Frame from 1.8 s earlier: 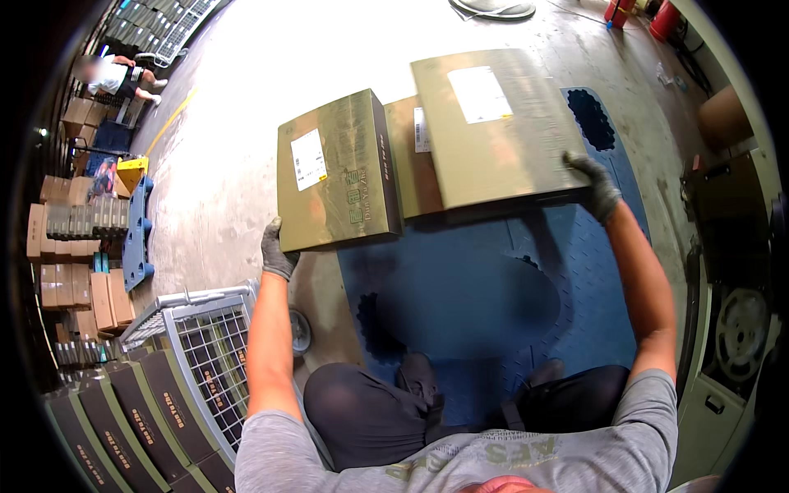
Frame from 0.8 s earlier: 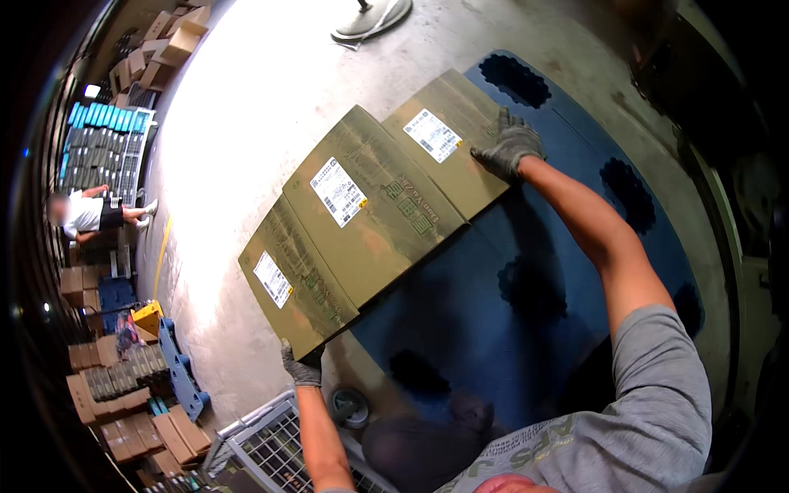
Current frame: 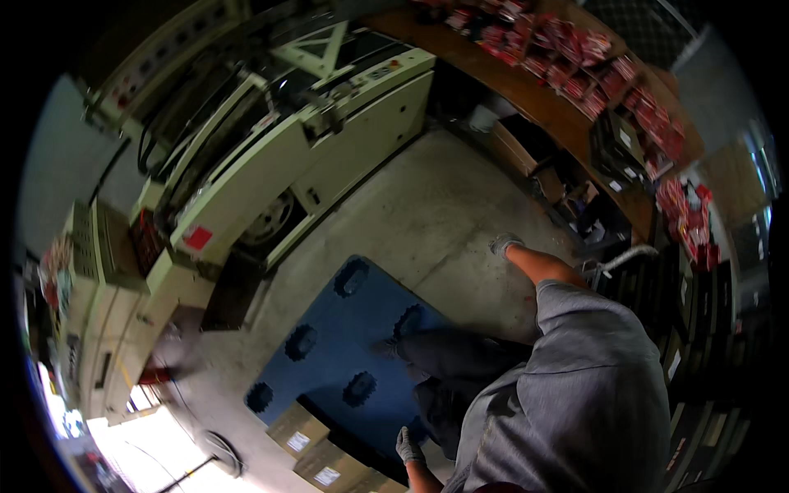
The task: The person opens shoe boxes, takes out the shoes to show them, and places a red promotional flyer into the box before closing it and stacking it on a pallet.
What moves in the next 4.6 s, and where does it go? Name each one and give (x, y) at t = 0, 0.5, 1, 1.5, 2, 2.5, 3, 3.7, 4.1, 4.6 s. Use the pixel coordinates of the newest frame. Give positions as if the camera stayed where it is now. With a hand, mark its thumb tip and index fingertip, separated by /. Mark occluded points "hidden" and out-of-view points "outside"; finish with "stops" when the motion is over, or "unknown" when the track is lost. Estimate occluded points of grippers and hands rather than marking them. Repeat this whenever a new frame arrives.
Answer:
olive shoe box with white label: hidden (615, 137) (615, 139) (597, 111) (543, 100) (528, 89) (526, 88) (523, 92) (529, 86) (528, 67)
left hand: (401, 429)/(403, 428) (369, 341)/(371, 348) (475, 163)/(466, 161) (502, 109)/(495, 109) (522, 96)/(516, 98) (504, 85)/(501, 87) (506, 83)/(501, 87) (504, 83)/(499, 87) (497, 69)/(506, 72) (518, 46)/(537, 40)
right hand: (484, 245)/(487, 244) (527, 323)/(526, 326) (607, 162)/(607, 170) (586, 122)/(586, 128) (553, 128)/(557, 137) (540, 102)/(538, 112) (540, 101)/(537, 111) (540, 100)/(537, 112) (548, 91)/(543, 99) (556, 93)/(547, 90)

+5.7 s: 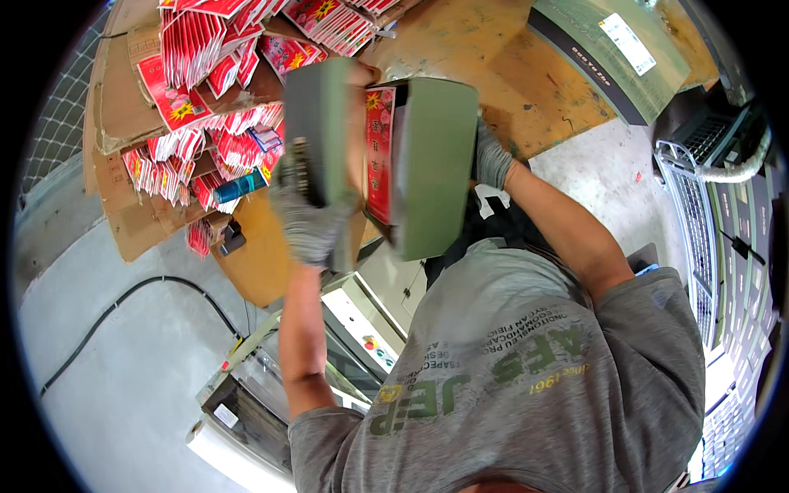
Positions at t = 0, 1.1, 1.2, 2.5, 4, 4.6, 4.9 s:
olive shoe box with white label: (407, 166) (426, 144) stops
red promotional flyer: (380, 154) (404, 149) (394, 153) (340, 191) stops
black sneaker with brown tag: hidden hidden hidden (386, 129) hidden (446, 134) (389, 71)
white tissue paper: hidden (443, 133) (443, 133) (462, 92) (416, 152) (388, 169) (388, 169)
left hand: (349, 194)/(299, 148) (395, 179)/(391, 175) (384, 185)/(381, 180) (442, 162)/(387, 139) (479, 162)/(437, 133) (484, 169)/(486, 166) (436, 192)/(436, 184)
right hand: (481, 103)/(437, 121) (466, 124)/(472, 91) (461, 132)/(465, 96) (454, 116)/(423, 97) (375, 103)/(357, 101) (448, 106)/(444, 102) (432, 94)/(430, 68)

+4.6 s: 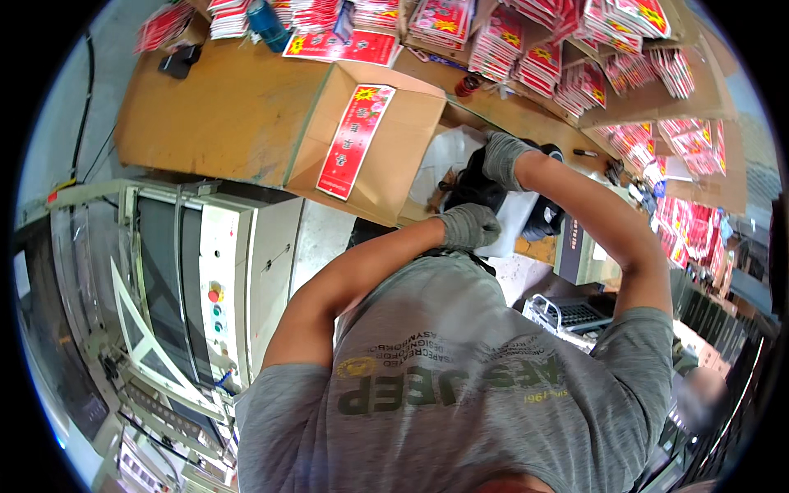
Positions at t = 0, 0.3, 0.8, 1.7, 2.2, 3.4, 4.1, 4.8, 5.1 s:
black sneaker with paper stuffing: (546, 201) (546, 201) (546, 201) (546, 201) (546, 201) (597, 195) (704, 158) (660, 183) (600, 185)
black sneaker with brown tag: (476, 186) (531, 134) (545, 196) (471, 148) (507, 199) (602, 235) (703, 215) (652, 215) (596, 213)
left hand: (490, 233)/(489, 231) (445, 216)/(440, 208) (498, 246)/(492, 196) (456, 149)/(459, 125) (511, 190)/(513, 168) (571, 209)/(581, 189) (668, 175)/(689, 124) (610, 227)/(638, 139) (568, 229)/(578, 147)
right hand: (512, 180)/(509, 174) (550, 180)/(561, 169) (542, 243)/(553, 224) (505, 207)/(511, 207) (530, 267)/(568, 247) (606, 281)/(606, 255) (681, 278)/(696, 232) (634, 280)/(647, 238) (586, 271)/(599, 236)

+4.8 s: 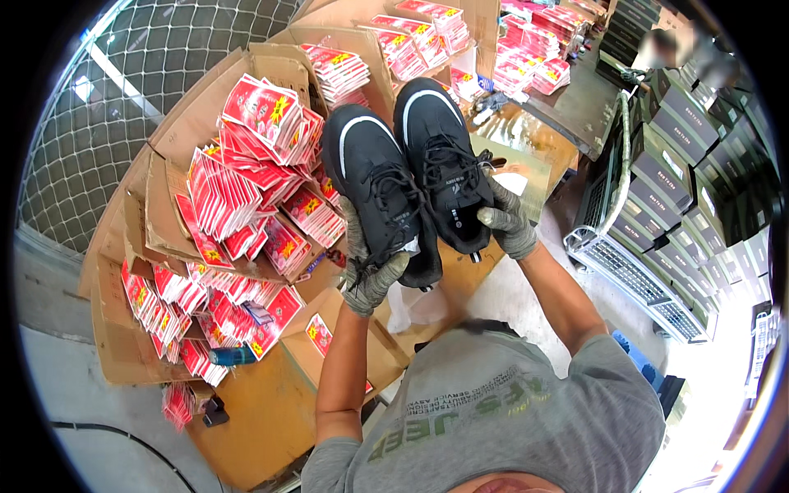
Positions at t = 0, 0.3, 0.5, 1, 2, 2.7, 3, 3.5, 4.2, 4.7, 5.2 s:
black sneaker with paper stuffing: (381, 192) (395, 231) (399, 247) (416, 277) (424, 306) (410, 277) (428, 271) (440, 261) (427, 253) (400, 295) (410, 299)
black sneaker with brown tag: (444, 166) (446, 208) (450, 223) (431, 229) (335, 325) (369, 312) (389, 302) (401, 286) (387, 302) (366, 311) (369, 329)
left hand: (406, 256)/(352, 198) (415, 279)/(369, 235) (415, 287)/(376, 251) (427, 282)/(397, 263) (349, 353)/(360, 320) (381, 340)/(356, 319) (390, 330)/(364, 311) (406, 323)/(371, 302) (414, 323)/(380, 313) (408, 322)/(376, 320) (354, 375)/(344, 376)
right hand: (483, 217)/(464, 176) (478, 252)/(466, 215) (484, 255)/(469, 227) (465, 255)/(446, 237) (423, 306)/(420, 305) (446, 295)/(431, 257) (465, 292)/(447, 255) (462, 294)/(459, 254) (446, 267)/(442, 245) (382, 278)/(369, 264) (392, 291)/(379, 282)

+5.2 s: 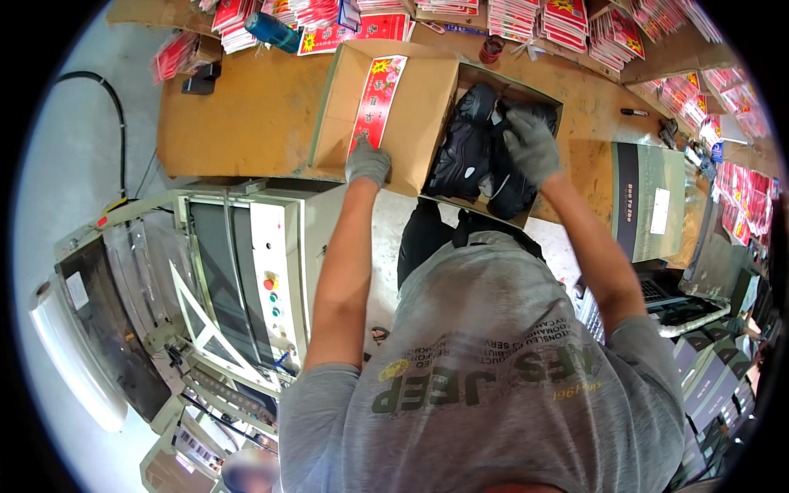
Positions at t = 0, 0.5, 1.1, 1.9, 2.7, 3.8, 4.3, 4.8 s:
olive shoe box with white label: (491, 145) (491, 145) (495, 148) (488, 131) (521, 137) (537, 135) (537, 135) (519, 147)
red promotional flyer: (377, 105) (472, 135) (480, 138) hidden hidden hidden hidden hidden
black sneaker with paper stuffing: (517, 166) (523, 143) (523, 143) hidden hidden hidden hidden hidden
small red tape dispenser: (492, 48) (492, 48) (492, 48) (492, 48) (492, 48) (556, 111) (503, 111) (430, 34)
left hand: (378, 152)/(367, 142) (468, 209)/(465, 200) (397, 196)/(389, 179) (475, 220)/(478, 207) (461, 66)/(445, 52) (539, 145)/(543, 165) (524, 125)/(512, 120) (442, 50)/(424, 36)
right hand: (508, 136)/(508, 115) (471, 155)/(497, 127) (515, 176)/(553, 167) (534, 112)/(539, 101) (562, 167)/(589, 166) (552, 115)/(567, 104) (551, 201)/(575, 174) (566, 201)/(562, 203)

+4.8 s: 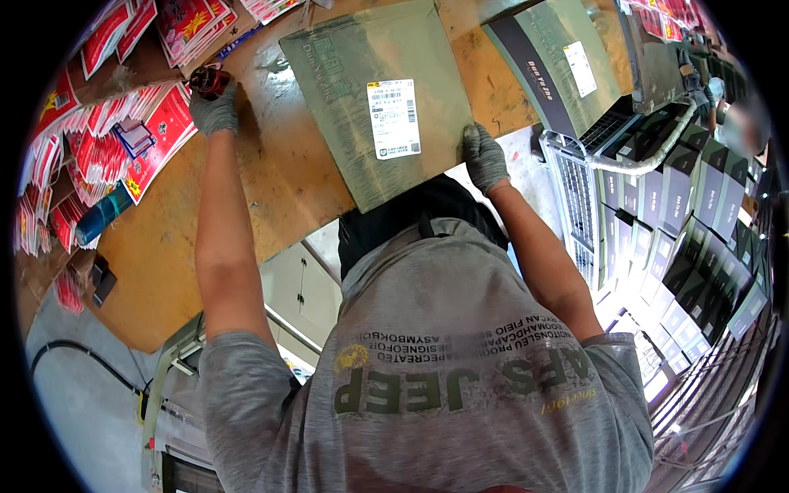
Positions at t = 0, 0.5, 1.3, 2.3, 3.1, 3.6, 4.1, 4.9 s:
olive shoe box with white label: (380, 102) (375, 104) (370, 101) (384, 80) (380, 77) (614, 29) (671, 83) (645, 69)
left hand: (232, 83)/(207, 84) (372, 153)/(347, 146) (354, 157)/(340, 146) (279, 62)/(338, 70) (281, 87)/(335, 82) (585, 174)/(550, 84) (387, 190)/(371, 182) (412, 209)/(391, 208)
right hand: (466, 128)/(464, 125) (466, 129)/(465, 126) (451, 134)/(441, 105) (515, 47)/(476, 61) (509, 57)/(465, 71) (643, 163)/(625, 123) (672, 125)/(666, 106) (599, 76)/(598, 70)

